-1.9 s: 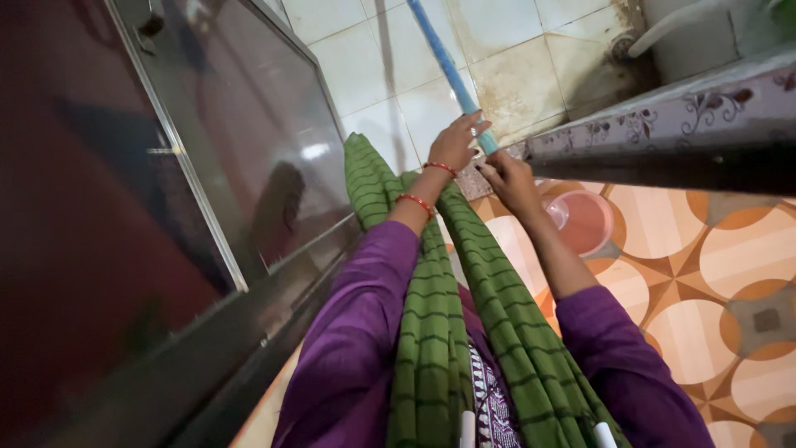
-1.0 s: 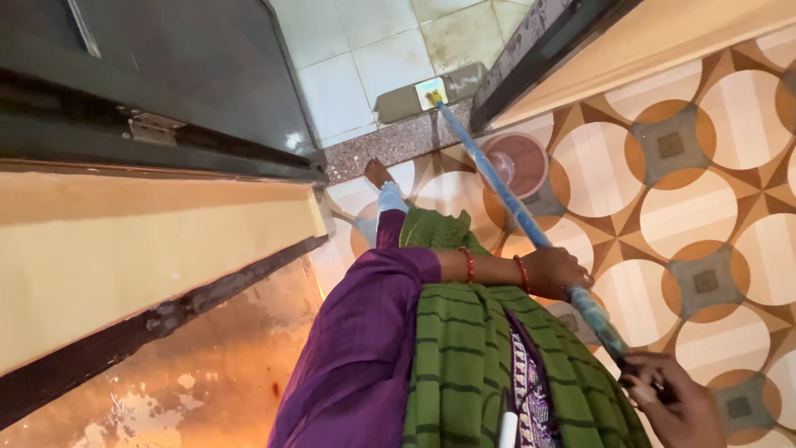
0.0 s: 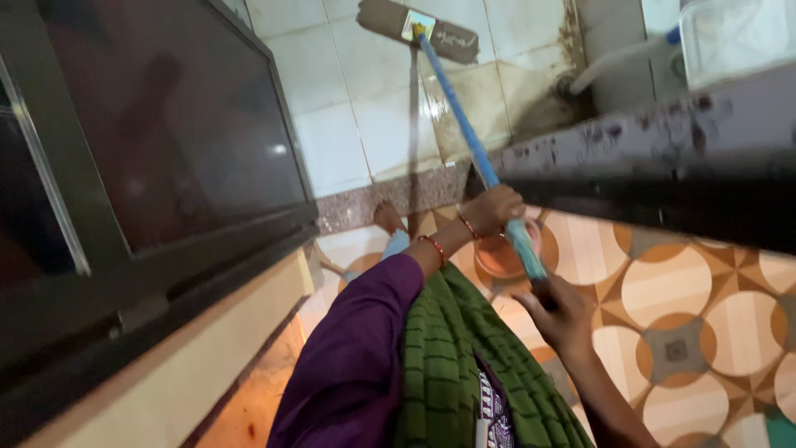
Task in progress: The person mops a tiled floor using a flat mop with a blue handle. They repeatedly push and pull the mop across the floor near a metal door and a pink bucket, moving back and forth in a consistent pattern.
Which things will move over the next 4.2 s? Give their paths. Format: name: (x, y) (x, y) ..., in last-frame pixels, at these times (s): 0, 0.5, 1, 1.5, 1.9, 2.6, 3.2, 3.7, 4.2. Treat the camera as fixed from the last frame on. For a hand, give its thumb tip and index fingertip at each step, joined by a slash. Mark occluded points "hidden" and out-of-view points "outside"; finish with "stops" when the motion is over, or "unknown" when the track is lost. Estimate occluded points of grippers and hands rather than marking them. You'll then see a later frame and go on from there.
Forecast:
flat mop with blue handle: (461, 121) (451, 33) (460, 118) (483, 261) (464, 243) (459, 88) (469, 44) (521, 197) (507, 236)
left hand: (513, 220)/(519, 216) (482, 131)/(493, 116) (498, 211)/(510, 196) (573, 368)/(571, 344) (560, 380)/(559, 361) (526, 194)/(522, 187) (485, 159)/(495, 147) (599, 308)/(606, 293) (587, 355)/(597, 345)
right hand: (517, 295)/(538, 292) (490, 164)/(506, 163) (508, 277)/(514, 271) outside/(613, 438) outside (531, 248)/(543, 249) (501, 209)/(506, 208) (621, 364)/(622, 352) (626, 440)/(627, 433)

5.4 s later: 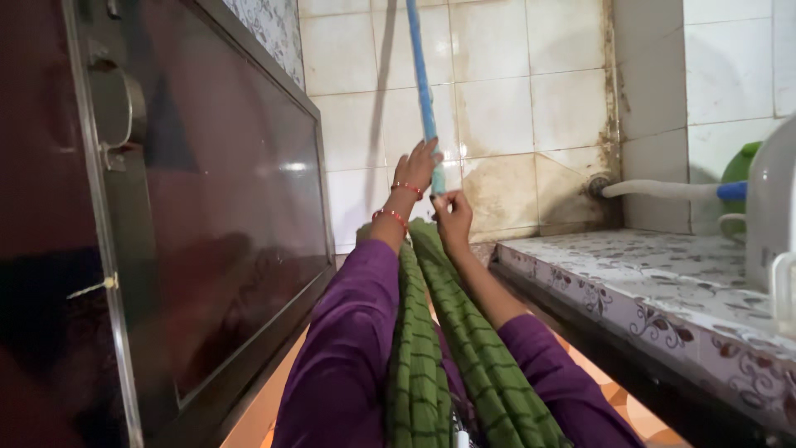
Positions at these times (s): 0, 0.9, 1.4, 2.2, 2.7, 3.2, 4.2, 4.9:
flat mop with blue handle: (420, 68) (440, 322) (439, 283) (432, 43) (421, 88) (440, 255) (417, 176) (412, 104)
left hand: (434, 162)/(439, 150) outside (484, 441)/(494, 437) (444, 149)/(457, 143) (436, 207)/(440, 207) (508, 397)/(519, 391) (478, 309)/(479, 303) (427, 207)/(436, 202)
right hand: (433, 195)/(440, 200) outside outside (443, 176)/(457, 182) (422, 250)/(430, 253) outside (480, 356)/(486, 366) (420, 249)/(432, 253)

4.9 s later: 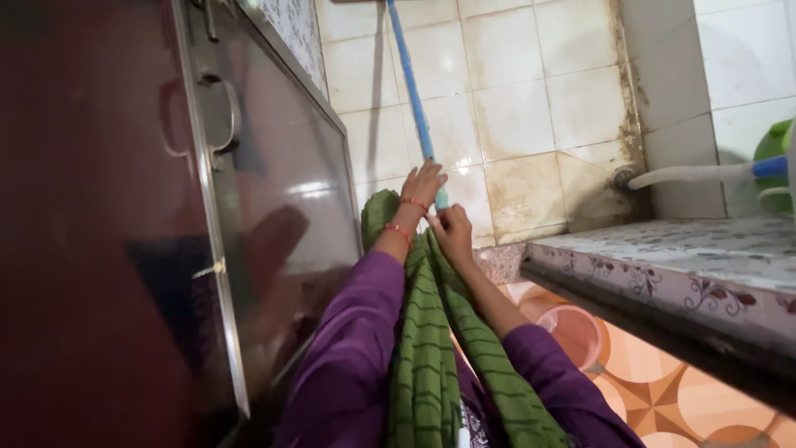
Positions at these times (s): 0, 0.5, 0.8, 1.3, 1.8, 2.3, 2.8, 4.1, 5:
flat mop with blue handle: (410, 83) (446, 206) (459, 294) (431, 254) (424, 110) (424, 74) (458, 170) (477, 157) (485, 114)
left hand: (436, 184)/(444, 179) (514, 327)/(519, 326) outside (495, 428)/(493, 420) (491, 212)/(490, 211) (454, 180)/(460, 179) (512, 282)/(518, 279) (545, 290)/(546, 287) (504, 214)/(512, 210)
right hand: (430, 217)/(441, 220) (523, 382)/(525, 374) outside outside (498, 236)/(503, 241) (456, 207)/(464, 211) (520, 318)/(525, 312) (552, 323)/(562, 334) (511, 251)/(521, 255)

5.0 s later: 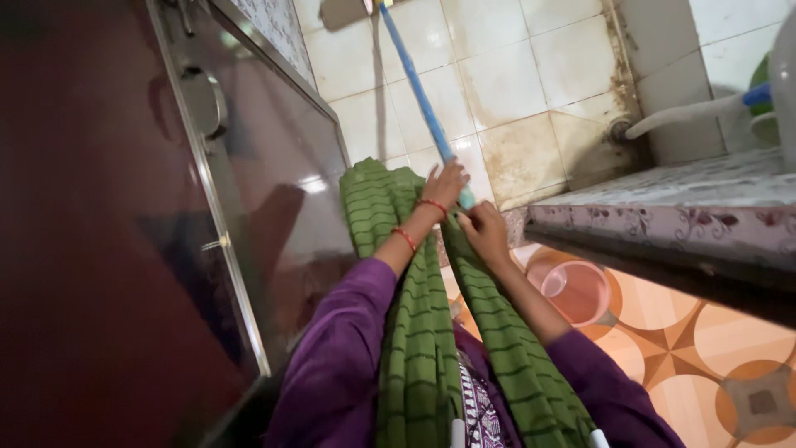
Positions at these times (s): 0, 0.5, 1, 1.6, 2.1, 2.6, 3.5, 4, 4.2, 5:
flat mop with blue handle: (415, 85) (484, 223) (486, 273) (477, 112) (447, 56) (479, 148) (500, 305) (508, 171) (507, 95) (502, 90)
left hand: (458, 184)/(466, 178) (573, 383)/(582, 363) outside (543, 223)/(544, 222) (459, 148)/(466, 135) (538, 271)/(546, 253) outside (575, 299)/(577, 296) (555, 206)/(557, 205) (520, 231)/(525, 207)
right hand: (460, 217)/(471, 220) (610, 423)/(608, 432) outside (542, 255)/(556, 264) (455, 164)/(468, 162) (539, 288)/(553, 295) outside (577, 336)/(591, 346) (545, 232)/(561, 239) (519, 239)/(529, 240)

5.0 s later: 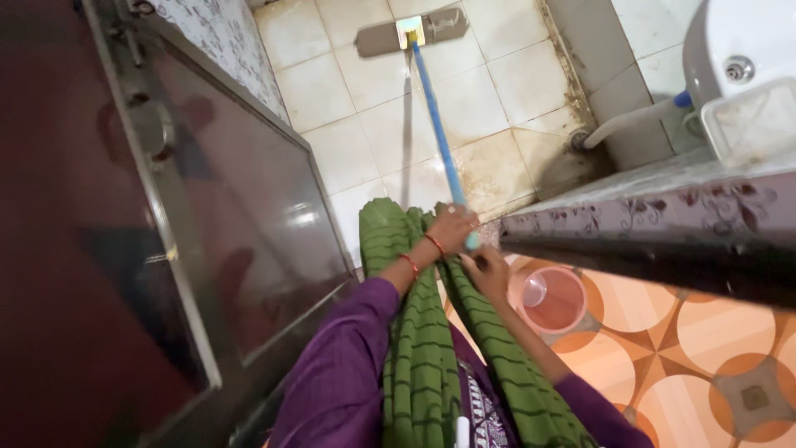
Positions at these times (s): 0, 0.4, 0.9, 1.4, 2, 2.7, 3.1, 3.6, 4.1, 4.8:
flat mop with blue handle: (434, 115) (460, 261) (452, 279) (404, 143) (387, 114) (421, 275) (410, 275) (367, 159) (341, 124) (405, 240)
left hand: (470, 250)/(473, 225) (550, 420)/(554, 405) outside (493, 232)/(493, 228) (426, 215)/(432, 211) (532, 423)/(529, 409) (525, 418)/(525, 409) (459, 242)/(455, 240) (394, 207)/(398, 208) (491, 336)/(490, 325)
right hand: (465, 259)/(475, 259) outside/(586, 439) outside (487, 255)/(500, 252) (434, 255)/(440, 247) outside/(560, 441) outside (461, 259)/(471, 262) (388, 241)/(399, 237) (498, 376)/(511, 374)

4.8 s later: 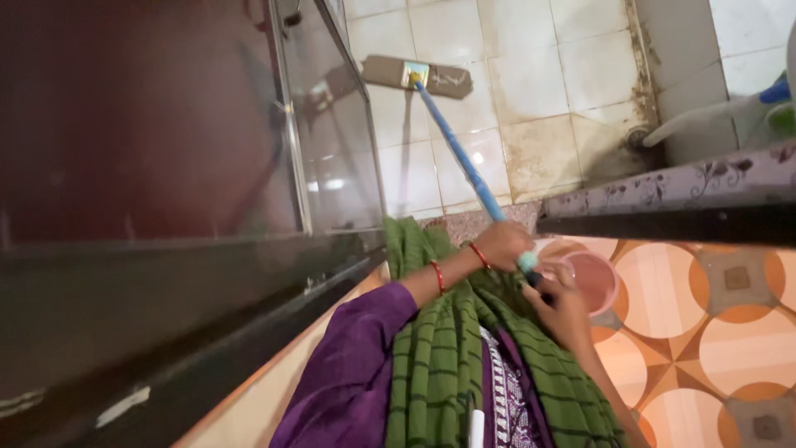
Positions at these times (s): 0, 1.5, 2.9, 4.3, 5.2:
flat mop with blue handle: (458, 152) (414, 6) (479, 207) (463, 127) (501, 240)
left hand: (520, 263)/(521, 253) (446, 113)/(454, 101) (568, 363)/(575, 354) (508, 227)/(505, 229) (588, 400)/(595, 397)
right hand: (526, 288)/(537, 291) (440, 128)/(452, 127) (585, 401)/(590, 395) (508, 270)/(523, 271) outside/(618, 442)

